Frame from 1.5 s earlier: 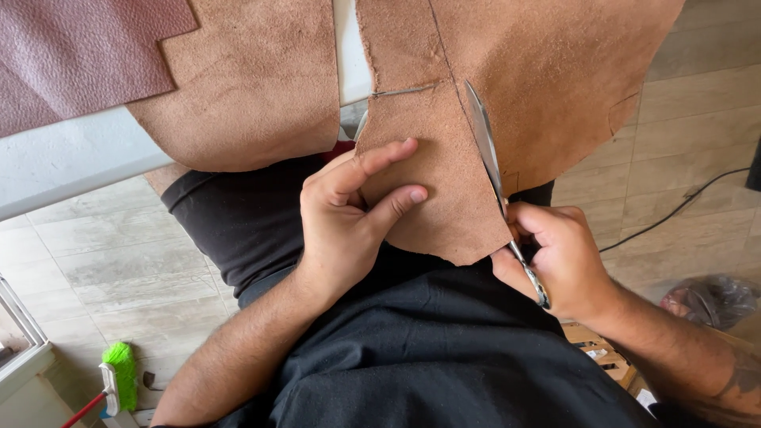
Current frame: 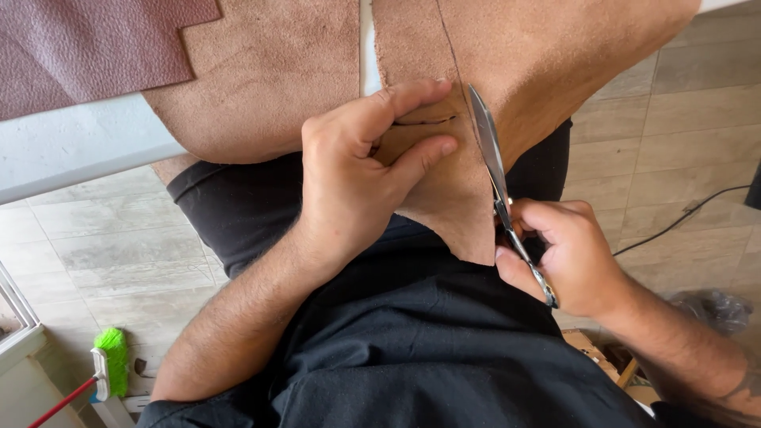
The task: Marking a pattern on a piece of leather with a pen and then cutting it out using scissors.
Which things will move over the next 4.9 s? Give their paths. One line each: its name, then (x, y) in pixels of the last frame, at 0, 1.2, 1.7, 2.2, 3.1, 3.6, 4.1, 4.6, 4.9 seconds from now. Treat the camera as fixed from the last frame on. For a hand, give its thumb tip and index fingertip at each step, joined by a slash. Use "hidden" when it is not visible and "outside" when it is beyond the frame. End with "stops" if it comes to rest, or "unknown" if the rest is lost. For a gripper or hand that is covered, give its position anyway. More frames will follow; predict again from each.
long tan leather offcut: (440, 166) (441, 174) (455, 182) (456, 188) (460, 178) (456, 180) (455, 181) (453, 147) (453, 147)
left hand: (457, 139)/(440, 86) (461, 153)/(447, 103) (472, 170)/(462, 128) (473, 172)/(461, 129) (469, 146)/(455, 105) (466, 150)/(450, 108) (465, 152)/(448, 108) (468, 159)/(450, 116) (468, 161)/(451, 118)
right hand: (500, 248)/(513, 241) (491, 257)/(511, 253) (496, 245)/(506, 244) (498, 251)/(510, 253) (487, 247)/(500, 246) (488, 247)/(496, 241) (487, 248)/(500, 248) (488, 242)/(499, 235) (491, 244)/(500, 238)

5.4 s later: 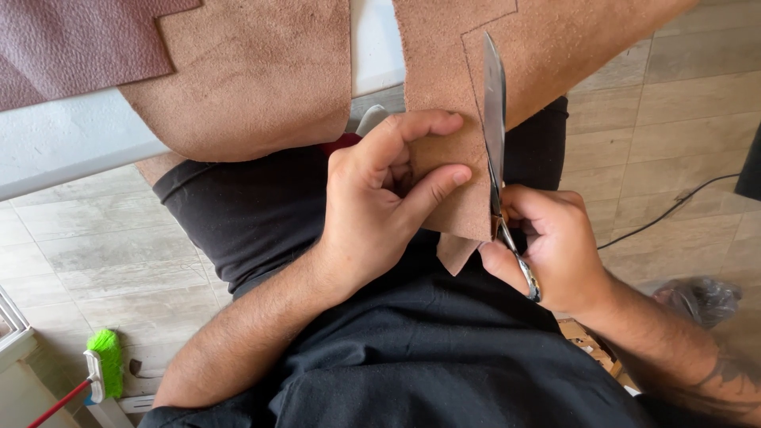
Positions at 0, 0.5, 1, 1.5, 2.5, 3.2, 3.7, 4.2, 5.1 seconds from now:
large steel scissors: (498, 188) (493, 189) (492, 187) (488, 186) (478, 165) (472, 161) (473, 148) (465, 142) (406, 41)
tan leather panel with marked corners: (559, 50) (553, 52) (554, 46) (552, 48) (561, 16) (560, 16) (569, 15) (569, 8) outside
long tan leather offcut: (449, 152) (445, 154) (442, 156) (439, 157) (438, 137) (435, 135) (438, 139) (428, 133) (368, 122)
left hand: (469, 170)/(453, 125) (462, 172)/(447, 129) (461, 176)/(445, 133) (458, 176)/(442, 134) (413, 87)/(371, 26) (408, 90)/(376, 28) (410, 102)/(384, 38) (403, 98)/(365, 32) (377, 23)/(373, 71)
right hand: (482, 235)/(491, 226) (482, 233)/(493, 227) (485, 234)/(498, 230) (487, 234)/(503, 237) (450, 220)/(465, 216) (456, 219)/(486, 226) (446, 214)/(472, 211) (456, 207)/(472, 210) (385, 164)/(434, 143)

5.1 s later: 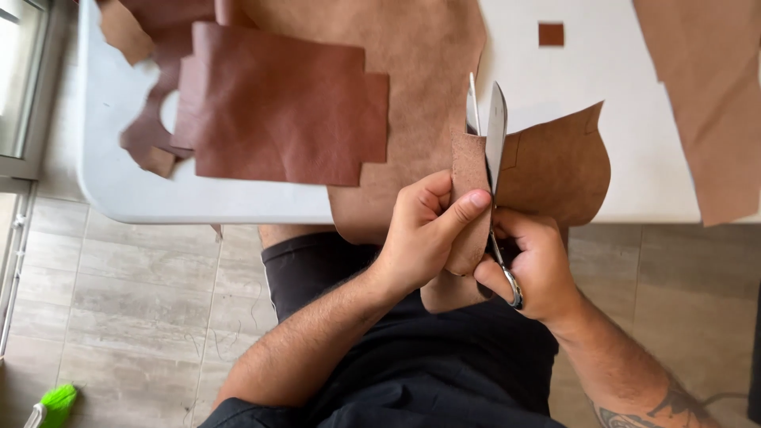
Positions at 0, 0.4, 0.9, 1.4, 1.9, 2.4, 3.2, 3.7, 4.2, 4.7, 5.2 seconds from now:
large steel scissors: (491, 202) (516, 53) (677, 20) (711, 134) (702, 129) (581, 255) (469, 323) (459, 312) stops
tan leather panel with marked corners: (553, 166) (561, 24) (488, 48) (488, 48) (501, 47) (475, 159) (470, 172) (476, 175) stops
long tan leather offcut: (466, 232) (475, 121) (368, 44) outside outside outside hidden hidden hidden hidden hidden
left hand: (487, 192)/(476, 210) (519, 10)/(490, 53) outside outside outside (404, 218)/(406, 206) (416, 259)/(374, 207) (425, 268)/(373, 215) (427, 268)/(375, 215) (424, 266)/(375, 213) (429, 271)/(379, 216)
right hand: (468, 256)/(494, 254) (486, 112)/(499, 113) (613, 66)/(608, 59) (654, 151)/(651, 146) (645, 150)/(645, 141) (543, 283)/(537, 270) (469, 361)/(462, 349) (455, 349)/(448, 331) (458, 348)/(453, 334) (460, 348)/(456, 340) (456, 347)/(451, 332)

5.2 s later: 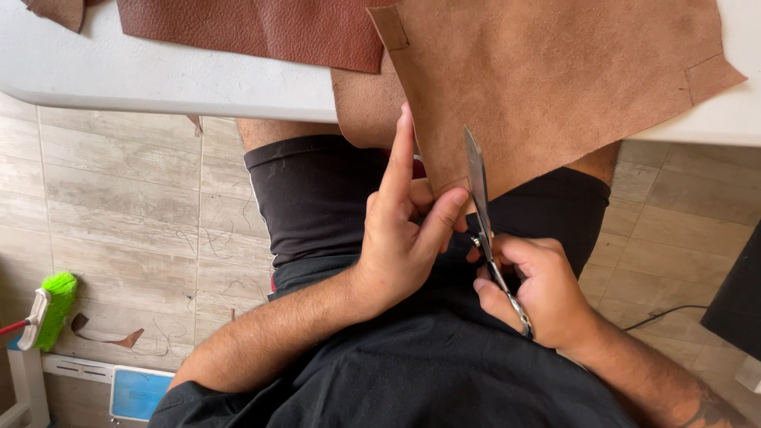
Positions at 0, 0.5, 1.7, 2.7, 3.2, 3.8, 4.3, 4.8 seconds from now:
large steel scissors: (486, 238) (484, 233) (511, 218) (593, 283) (598, 255) (590, 253) (583, 255) (594, 249)
tan leather panel with marked corners: (547, 65) (547, 69) (571, 64) (608, 108) (588, 117) (585, 121) (581, 121) (578, 123)
left hand: (461, 196)/(400, 114) (461, 196)/(400, 117) (476, 132)/(371, 1) (640, 210)/(641, 181) (632, 213)/(626, 182) (631, 213)/(628, 183) (628, 211)/(626, 181) (623, 215)/(622, 184)
right hand: (478, 282)/(473, 265) (480, 275)/(474, 263) (506, 256)/(503, 240) (564, 314)/(562, 297) (569, 288)/(569, 272) (560, 284)/(564, 271) (556, 285)/(558, 275) (560, 281)/(564, 266)

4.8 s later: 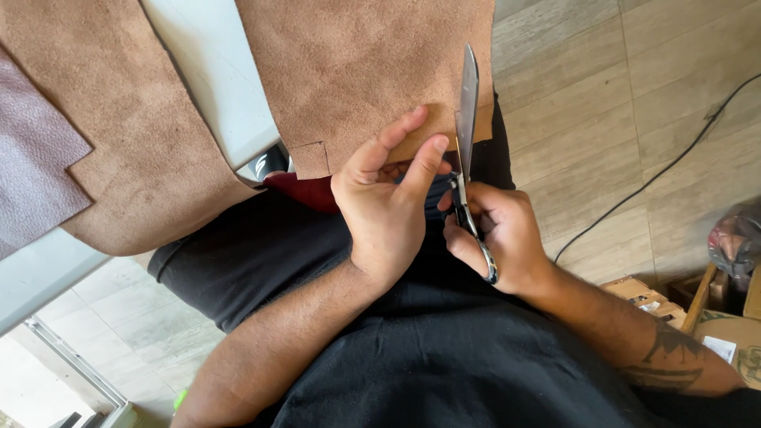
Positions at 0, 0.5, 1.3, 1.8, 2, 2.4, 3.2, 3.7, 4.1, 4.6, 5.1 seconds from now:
large steel scissors: (464, 178) (464, 171) (464, 169) (465, 169) (464, 171) (459, 169) (451, 180) (489, 201) (434, 202) (403, 202) (395, 200)
tan leather panel with marked corners: (369, 65) (372, 72) (373, 74) (374, 77) (372, 76) (368, 77) (350, 79) (279, 96) (282, 120) (271, 127) (273, 124)
small tan leather corner scrap: hidden hidden hidden hidden hidden hidden hidden (354, 190) (344, 216) (331, 222) (334, 221)
left hand: (443, 142)/(422, 112) (444, 146)/(426, 117) (444, 150)/(424, 121) (443, 152)/(423, 124) (441, 153)/(422, 125) (438, 153)/(418, 125) (411, 153)/(394, 130) (344, 179)/(284, 145) (343, 203)/(223, 150) (330, 208)/(218, 177) (334, 212)/(226, 181)
right hand: (450, 230)/(443, 214) (453, 223)/(449, 213) (447, 226)/(442, 209) (450, 222)/(445, 211) (449, 225)/(444, 214) (438, 221)/(436, 208) (441, 236)/(435, 221) (507, 234)/(497, 222) (455, 234)/(435, 218) (426, 236)/(412, 219) (420, 230)/(413, 219)

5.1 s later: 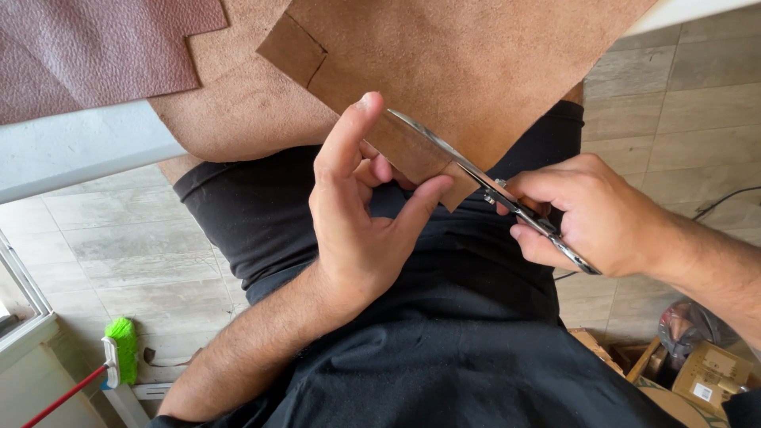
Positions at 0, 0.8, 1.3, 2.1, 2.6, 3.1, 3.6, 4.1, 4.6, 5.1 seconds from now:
large steel scissors: (492, 190) (480, 197) (486, 205) (517, 245) (564, 258) (555, 235) (534, 215) (528, 207) (524, 209) (524, 212)
tan leather panel with marked corners: (452, 65) (454, 45) outside outside outside outside (624, 42) (621, 61) (613, 65) (612, 65)
small tan leather corner scrap: (458, 190) (440, 196) (257, 145) hidden hidden hidden hidden hidden hidden hidden
left hand: (447, 181)/(366, 109) (427, 194)/(363, 126) (196, 100)/(53, 68) (412, 150)/outside (454, 116)/(481, 57) (525, 107)/(481, 93) (539, 144)/(486, 138) (538, 147)/(484, 144) (534, 150)/(481, 144) (536, 153)/(478, 147)
right hand: (510, 228)/(504, 215) (504, 230)/(493, 220) (504, 254)/(488, 237) (528, 285)/(515, 268) (557, 293)/(546, 272) (534, 273)/(529, 249) (515, 257)/(511, 235) (511, 253)/(507, 233) (508, 253)/(506, 239) (508, 254)/(507, 243)

